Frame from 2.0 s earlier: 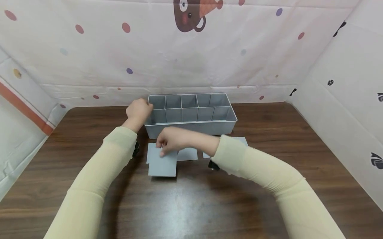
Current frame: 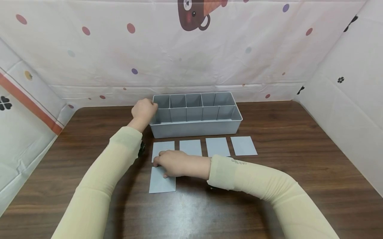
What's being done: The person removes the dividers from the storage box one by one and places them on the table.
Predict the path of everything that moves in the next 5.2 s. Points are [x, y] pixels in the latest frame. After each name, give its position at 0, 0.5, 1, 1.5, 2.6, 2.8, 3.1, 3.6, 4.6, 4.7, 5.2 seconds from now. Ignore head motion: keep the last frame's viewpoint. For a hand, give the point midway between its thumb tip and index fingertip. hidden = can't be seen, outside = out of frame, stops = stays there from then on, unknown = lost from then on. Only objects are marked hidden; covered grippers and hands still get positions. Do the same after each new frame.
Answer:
right hand: [160, 174] [162, 157] [180, 100] [201, 93] [203, 100] [203, 100] [203, 99] [204, 98] [203, 93] [203, 91] [203, 89]

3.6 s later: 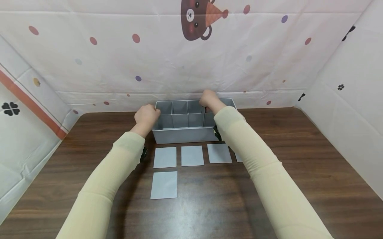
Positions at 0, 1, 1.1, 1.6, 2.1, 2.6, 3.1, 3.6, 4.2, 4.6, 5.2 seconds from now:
gray square plastic divider: [204, 109] [204, 108] [204, 108] [205, 106] [205, 106] [206, 105] [206, 100] [204, 96] [198, 118] [201, 143] [200, 170]
right hand: [206, 104] [204, 99] [205, 97] [205, 95] [206, 93] [206, 92] [207, 87] [205, 88] [200, 112] [200, 135] [195, 161]

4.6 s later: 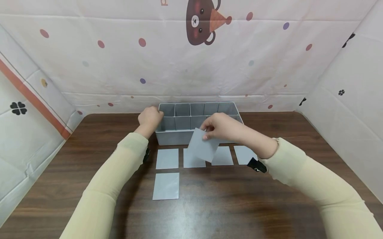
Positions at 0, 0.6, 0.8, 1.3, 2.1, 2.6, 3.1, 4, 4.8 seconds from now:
gray square plastic divider: [203, 145] [202, 172] [200, 176] [198, 182] [197, 185] stops
right hand: [203, 136] [197, 162] [195, 168] [194, 174] [196, 181] [193, 180] [194, 178] [195, 106] [190, 108]

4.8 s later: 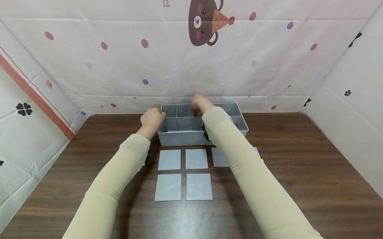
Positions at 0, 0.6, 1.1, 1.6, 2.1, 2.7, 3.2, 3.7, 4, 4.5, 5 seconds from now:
gray square plastic divider: [193, 112] [193, 112] [193, 111] [194, 110] [193, 109] [193, 107] [197, 98] [202, 101] [211, 121] [230, 173] [230, 186]
right hand: [192, 109] [192, 111] [192, 106] [193, 101] [195, 95] [195, 94] [198, 89] [203, 92] [212, 113] [231, 164] [231, 183]

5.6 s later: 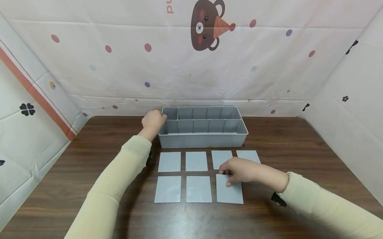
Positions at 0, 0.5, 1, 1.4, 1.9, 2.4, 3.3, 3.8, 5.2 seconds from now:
right hand: [224, 185] [223, 184] [223, 184] [224, 179] [212, 124] [186, 103] [176, 114] [176, 115] [176, 107]

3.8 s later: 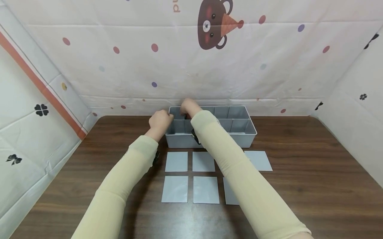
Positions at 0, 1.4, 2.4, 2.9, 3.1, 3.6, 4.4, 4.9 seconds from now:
gray square plastic divider: [185, 116] [184, 114] [185, 112] [184, 111] [184, 107] [188, 102] [226, 121] [270, 165]
right hand: [183, 115] [183, 107] [182, 98] [183, 97] [184, 94] [189, 95] [229, 114] [271, 158]

